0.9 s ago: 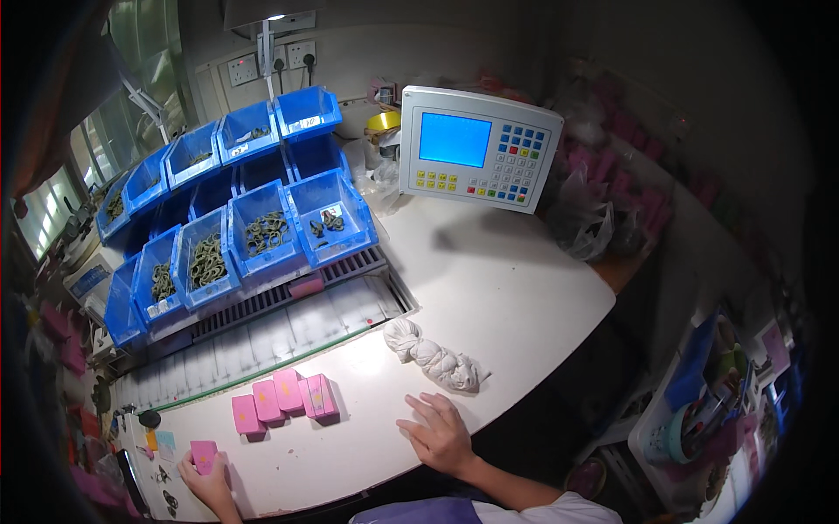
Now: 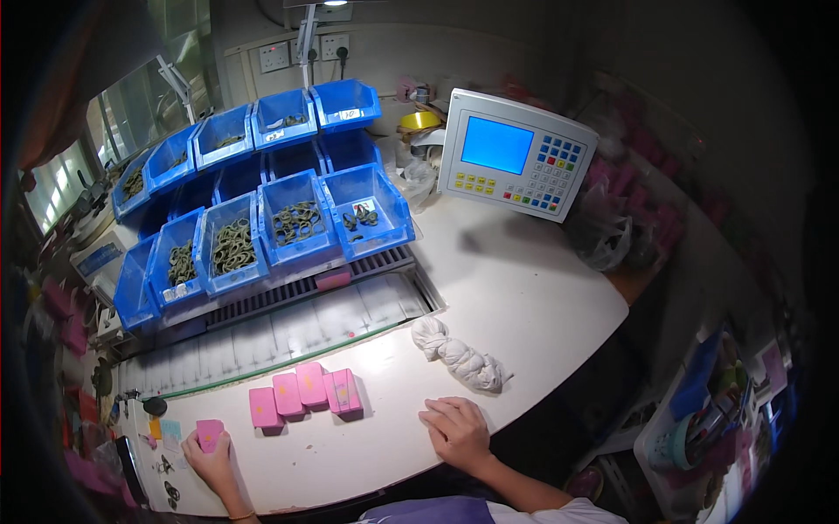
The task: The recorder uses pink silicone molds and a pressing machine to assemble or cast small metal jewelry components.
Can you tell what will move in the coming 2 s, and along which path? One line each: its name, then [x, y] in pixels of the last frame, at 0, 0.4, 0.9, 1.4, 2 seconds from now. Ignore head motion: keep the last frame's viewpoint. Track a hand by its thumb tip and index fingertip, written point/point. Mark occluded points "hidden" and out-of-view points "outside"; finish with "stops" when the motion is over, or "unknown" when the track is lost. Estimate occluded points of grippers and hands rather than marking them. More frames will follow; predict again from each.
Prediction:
pink silicone mold: [210, 435] [215, 433] [216, 431] [224, 437] [227, 434]
left hand: [220, 437]/[201, 435] [226, 436]/[205, 432] [227, 434]/[204, 430] [236, 441]/[209, 432] [239, 441]/[209, 428]

